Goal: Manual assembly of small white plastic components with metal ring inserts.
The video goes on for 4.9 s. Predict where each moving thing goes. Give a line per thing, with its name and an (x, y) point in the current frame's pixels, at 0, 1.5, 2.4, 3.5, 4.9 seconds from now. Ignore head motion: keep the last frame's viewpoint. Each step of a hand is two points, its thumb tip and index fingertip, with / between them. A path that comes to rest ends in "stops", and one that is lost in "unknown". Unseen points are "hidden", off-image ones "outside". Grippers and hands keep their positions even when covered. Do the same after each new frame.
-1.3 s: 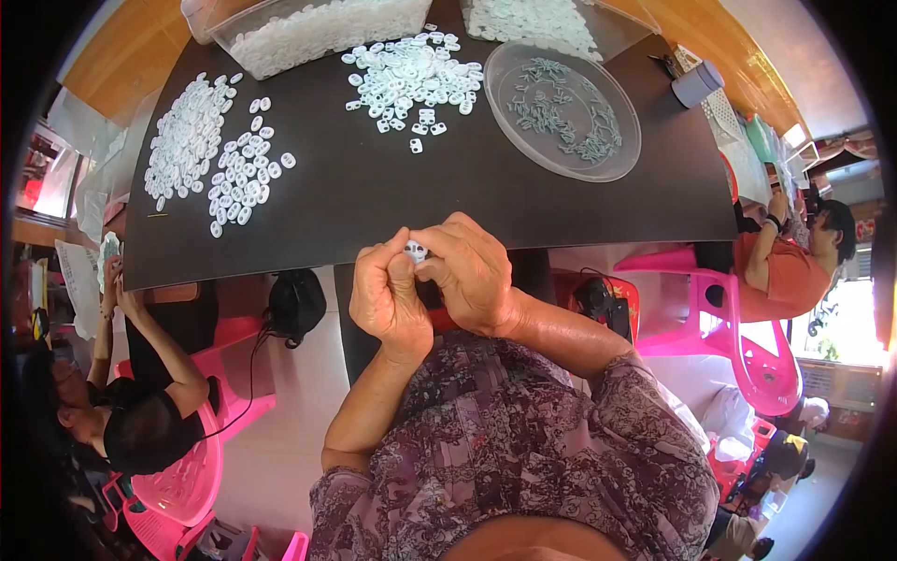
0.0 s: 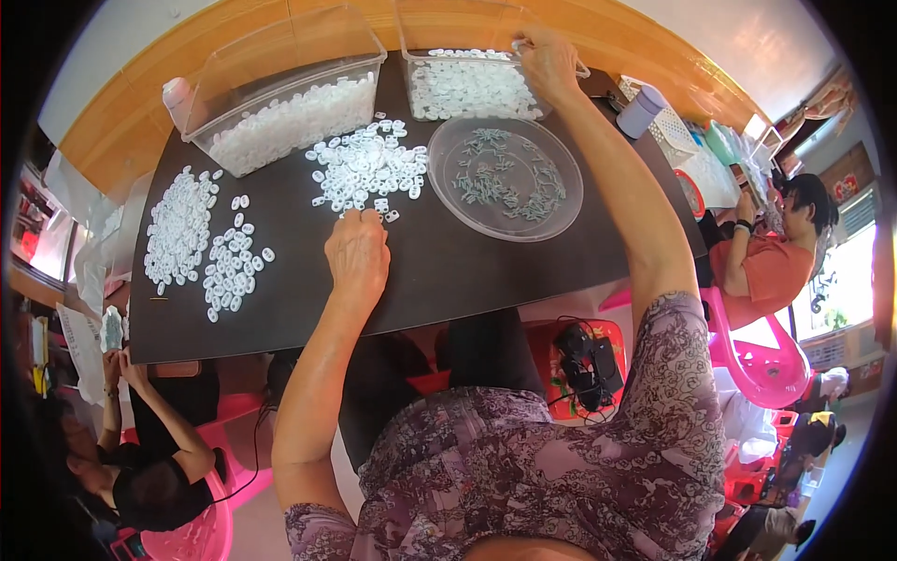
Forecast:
left hand: (379, 235)/(372, 233) (364, 277)/(366, 274) (361, 283)/(363, 279) (359, 283)/(362, 277) (350, 280)/(353, 275)
right hand: (520, 43)/(516, 34) (482, 199)/(485, 197) (487, 202)/(482, 198) (488, 199)/(481, 188) (492, 196)/(495, 195)

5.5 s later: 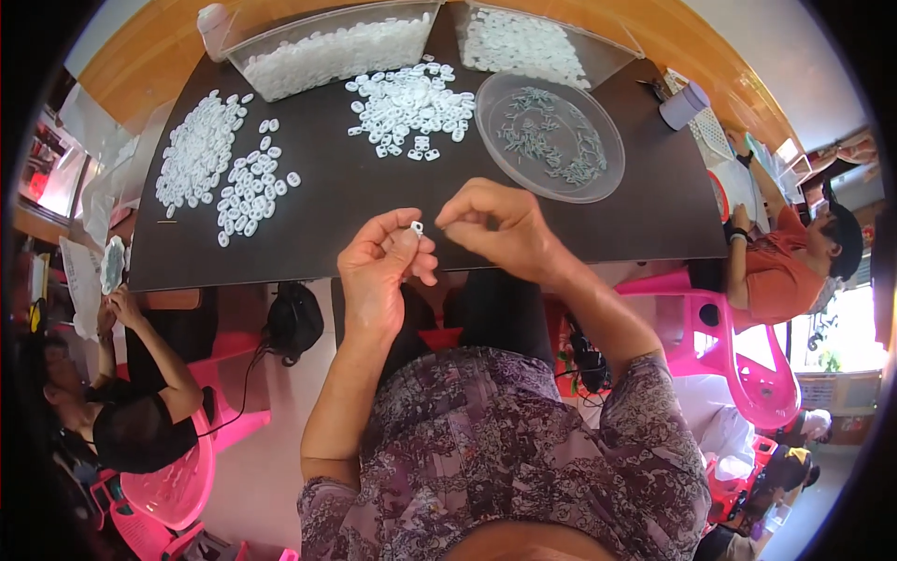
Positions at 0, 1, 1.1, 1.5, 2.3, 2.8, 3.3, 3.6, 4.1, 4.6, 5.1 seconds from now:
white two-hole plastic insert: (416, 229) (412, 248) (412, 249) (414, 252) (409, 246) (390, 238) stops
small grey metal spring: (437, 227) (422, 249) (421, 250) (420, 249) (417, 246) (402, 236) stops
left hand: (410, 227)/(417, 221) (413, 246)/(418, 243) (412, 247)/(417, 242) (415, 252)/(420, 250) (406, 246)/(414, 241) (388, 236)/(396, 233) stops
right hand: (456, 227)/(450, 221) (430, 250)/(429, 236) (429, 251)/(428, 237) (426, 251)/(426, 240) (424, 251)/(424, 247) (445, 186)/(438, 175) (440, 147)/(434, 145) (427, 147)/(422, 145) (425, 136)/(422, 132) (419, 140)/(419, 133) (410, 136)/(408, 133)

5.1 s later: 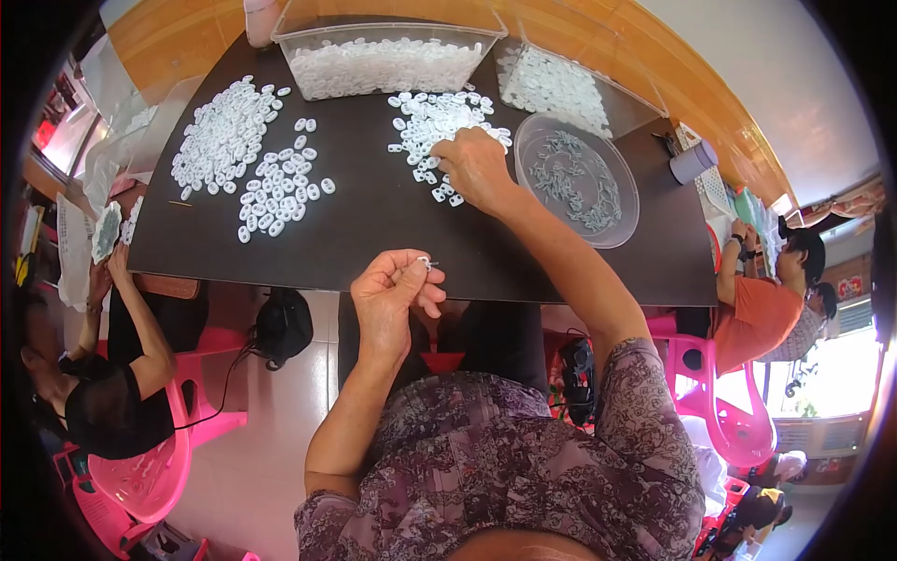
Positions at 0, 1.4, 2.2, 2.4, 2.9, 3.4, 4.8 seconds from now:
white two-hole plastic insert: (423, 261) (408, 251) (418, 264) (423, 271) (426, 273) (427, 272) (439, 279)
small grey metal spring: (433, 262) (418, 250) (428, 264) (434, 268) (435, 270) (433, 270) hidden
white oval plastic shell: hidden (421, 259) (445, 260) (446, 259) (443, 261) (441, 263) (442, 270)
left hand: (420, 257)/(427, 258) (407, 248)/(411, 246) (416, 263)/(415, 250) (422, 269)/(421, 257) (426, 273)/(426, 262) (428, 273)/(429, 263) (431, 270)/(436, 259)
right hand: (445, 161)/(443, 158) (437, 281)/(420, 266) (451, 257)/(442, 248) (455, 257)/(446, 249) (451, 257)/(441, 254) (448, 258)/(439, 255) (446, 284)/(446, 259)

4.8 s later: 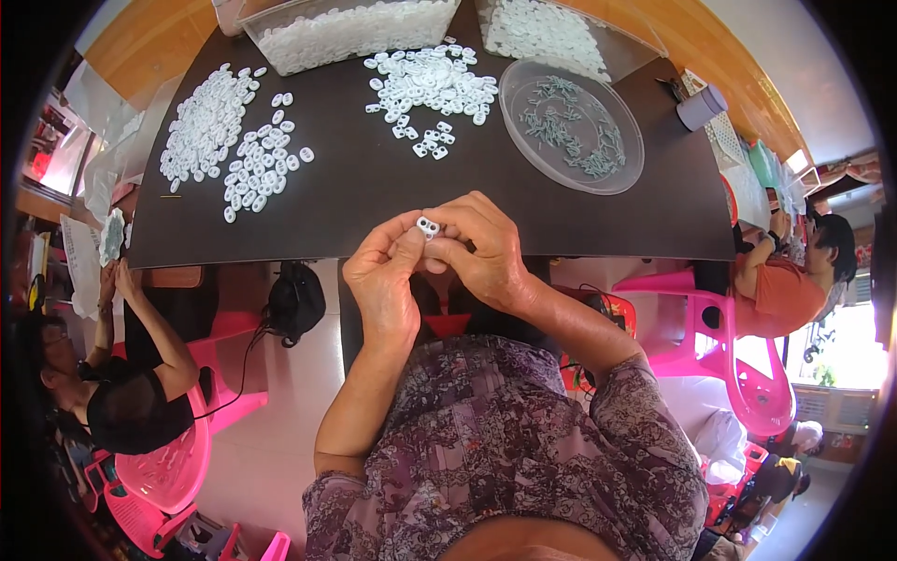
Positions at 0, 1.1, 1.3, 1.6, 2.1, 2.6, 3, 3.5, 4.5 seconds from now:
white two-hole plastic insert: (425, 236) (428, 249) (425, 249) (425, 254) (425, 260) hidden hidden hidden hidden
white oval plastic shell: (428, 226) (428, 240) (424, 239) (425, 243) (426, 252) (419, 249) (422, 243) (417, 252) outside
left hand: (415, 227)/(420, 215) (416, 244)/(419, 229) (413, 245)/(416, 230) (413, 249)/(413, 231) (411, 261)/(414, 237) (405, 251)/(407, 236) (402, 248)/(409, 229) (405, 256)/(406, 238) (421, 163)/(418, 157)
right hand: (434, 241)/(429, 214) (437, 252)/(430, 230) (432, 253)/(427, 229) (429, 260)/(432, 226) (428, 257)/(432, 237) (419, 254)/(425, 236) (422, 261)/(428, 235) (419, 257)/(425, 236) outside

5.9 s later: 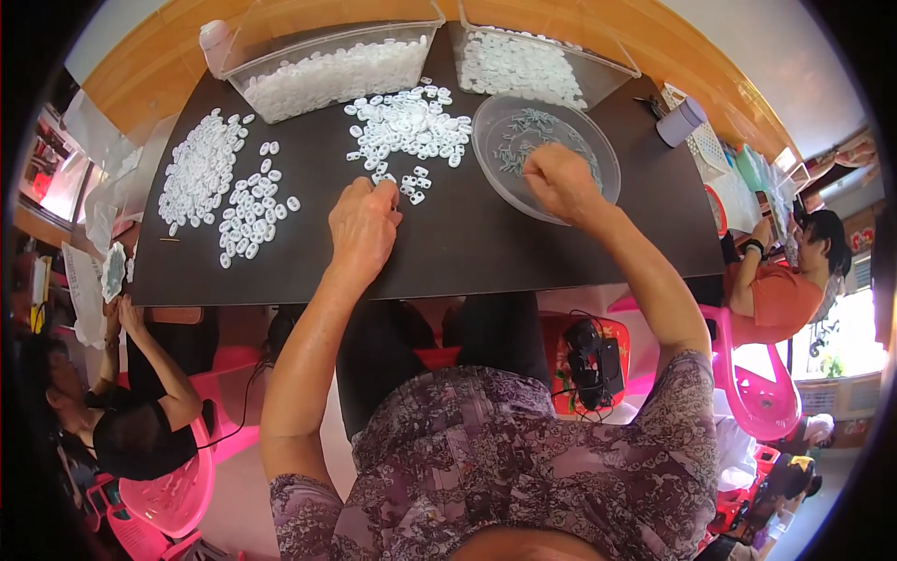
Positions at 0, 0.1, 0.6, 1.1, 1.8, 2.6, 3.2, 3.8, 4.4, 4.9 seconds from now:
white two-hole plastic insert: hidden hidden (392, 250) (390, 271) (395, 277) (396, 281) (379, 269) (375, 268) (375, 267) (377, 275)
small grey metal spring: hidden hidden (438, 234) (404, 270) (403, 276) (394, 272) (389, 268) stops
white oval plastic shell: hidden hidden hidden hidden hidden hidden hidden hidden (388, 246) (398, 262)
left hand: (391, 214)/(389, 205) (392, 216)/(393, 206) (387, 242)/(388, 238) (392, 276)/(392, 257) (398, 283)/(396, 269) (398, 286)/(397, 270) (380, 274)/(377, 254) (376, 272)/(376, 255) (374, 271)/(375, 254) (377, 278)/(377, 259)
right hand: (529, 174)/(532, 173) (536, 177)/(537, 175) (454, 234)/(450, 224) (416, 270)/(411, 256) (411, 277)/(408, 262) (410, 282)/(413, 281) (388, 162)/(379, 155) (381, 162)/(375, 156) (393, 250)/(385, 242) (403, 257)/(394, 250)

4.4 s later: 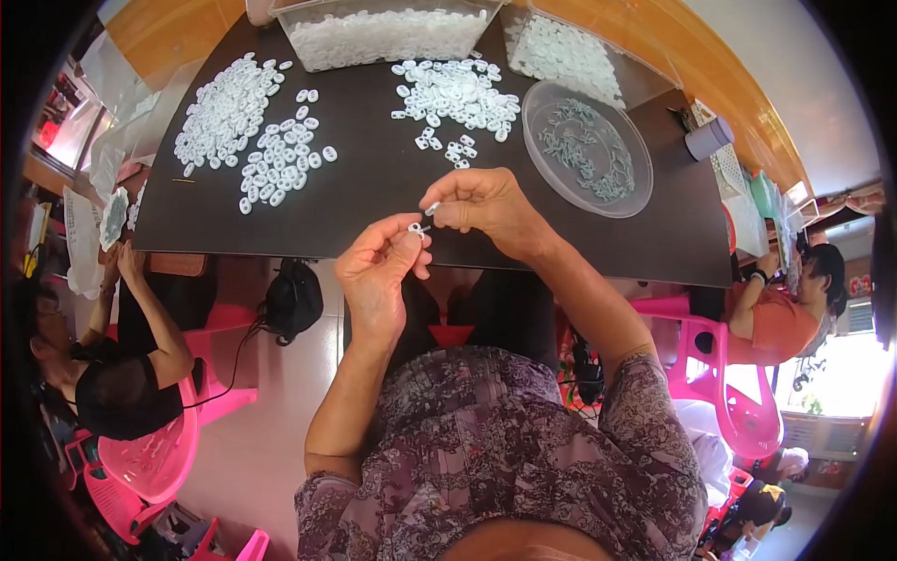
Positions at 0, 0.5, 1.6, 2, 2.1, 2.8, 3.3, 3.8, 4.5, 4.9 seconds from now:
white two-hole plastic insert: (415, 229) (416, 237) (422, 244) (421, 246) (420, 246) (422, 247) (425, 246) (433, 255) stops
white oval plastic shell: (432, 209) (438, 228) (434, 234) (434, 235) (433, 236) (432, 241) (433, 239) (436, 246) stops
left hand: (414, 232)/(415, 216) (416, 240)/(417, 222) (426, 249)/(421, 227) (425, 249)/(421, 227) (427, 250)/(421, 227) (427, 248)/(422, 226) (423, 245)/(420, 227) (426, 251)/(424, 233) stops
right hand: (437, 214)/(427, 205) (446, 222)/(434, 215) (444, 233)/(438, 223) (445, 236)/(438, 226) (444, 237)/(437, 226) (442, 252)/(433, 237) (442, 261)/(438, 229) stops

